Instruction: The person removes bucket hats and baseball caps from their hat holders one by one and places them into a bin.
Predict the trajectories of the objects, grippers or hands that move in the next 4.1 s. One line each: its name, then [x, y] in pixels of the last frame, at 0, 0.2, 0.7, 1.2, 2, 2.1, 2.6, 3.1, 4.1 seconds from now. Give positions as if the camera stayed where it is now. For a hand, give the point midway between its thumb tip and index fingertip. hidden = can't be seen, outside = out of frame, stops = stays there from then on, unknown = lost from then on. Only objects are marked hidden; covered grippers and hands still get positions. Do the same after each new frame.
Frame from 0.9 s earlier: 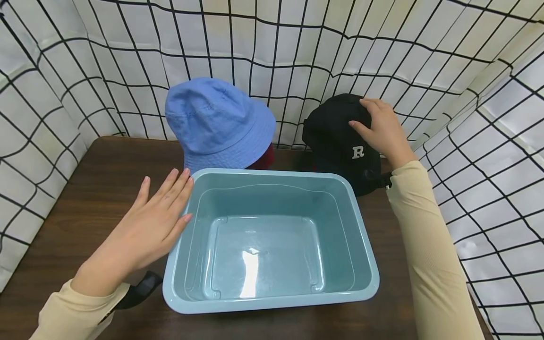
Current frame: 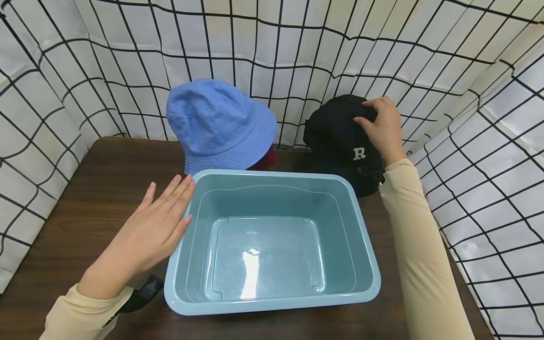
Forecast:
black baseball cap with white R: [344, 143] [344, 143] [343, 142] [344, 140] [347, 141] [347, 141] [348, 134] [350, 130] [361, 124]
right hand: [349, 111] [349, 111] [352, 109] [355, 108] [358, 101] [355, 102] [362, 96] [365, 94] [382, 79]

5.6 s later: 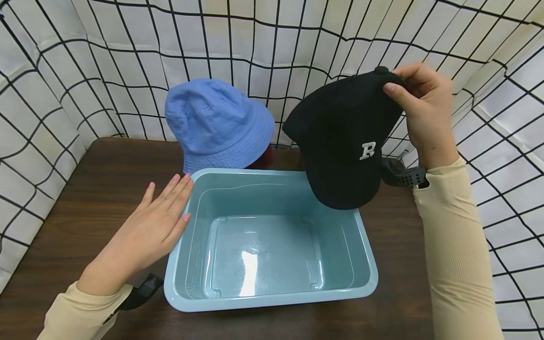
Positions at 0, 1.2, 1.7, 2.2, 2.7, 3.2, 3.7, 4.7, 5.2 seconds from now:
black baseball cap with white R: [343, 135] [301, 210] [295, 230] [290, 238] [243, 253] [268, 257] [262, 256] [252, 258] [253, 259]
right hand: [373, 83] [302, 154] [266, 185] [247, 203] [235, 222] [241, 227] [230, 226] [214, 224] [212, 227]

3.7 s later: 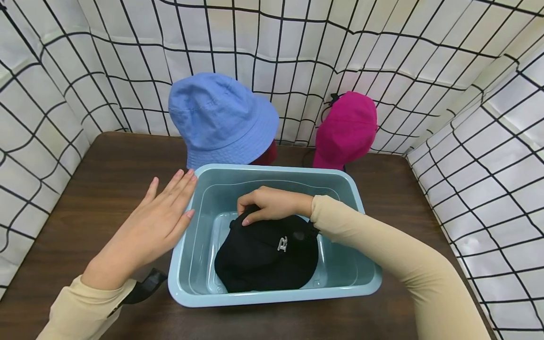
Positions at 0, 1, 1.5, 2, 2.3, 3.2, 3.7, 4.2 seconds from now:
right hand: [234, 222] [217, 220] [215, 223] [214, 226] [213, 225] [231, 210] [244, 201] [267, 181]

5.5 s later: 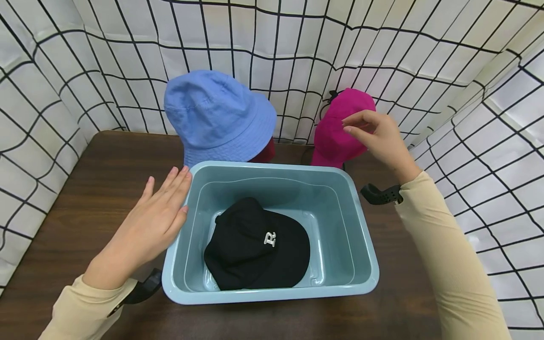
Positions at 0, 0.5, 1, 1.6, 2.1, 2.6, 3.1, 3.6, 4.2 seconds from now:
magenta baseball cap: [342, 127] [342, 127] [342, 127] [342, 127] [343, 128] [345, 128] [350, 129] [354, 125] [363, 124]
right hand: [333, 127] [347, 118] [360, 119] [362, 117] [357, 120] [358, 120] [363, 114] [370, 103] [383, 92]

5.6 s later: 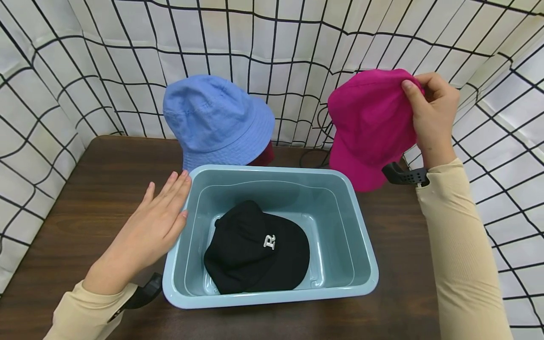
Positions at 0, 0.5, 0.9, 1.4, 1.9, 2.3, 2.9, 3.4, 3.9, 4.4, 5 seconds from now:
magenta baseball cap: [373, 124] [372, 117] [369, 113] [363, 122] [340, 140] [330, 152] [306, 186] [295, 212] [292, 234] [290, 242] [263, 249]
right hand: [392, 83] [394, 74] [395, 67] [394, 60] [359, 84] [346, 95] [299, 133] [258, 168] [245, 203] [240, 227] [231, 237]

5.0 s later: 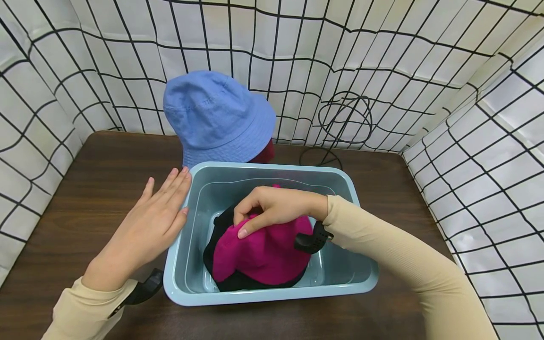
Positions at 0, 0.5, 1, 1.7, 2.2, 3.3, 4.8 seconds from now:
magenta baseball cap: [264, 247] [258, 246] [257, 247] [256, 247] [256, 247] [253, 244] [253, 244]
right hand: [232, 235] [223, 223] [214, 222] [211, 225] [211, 226] [217, 196] [217, 120]

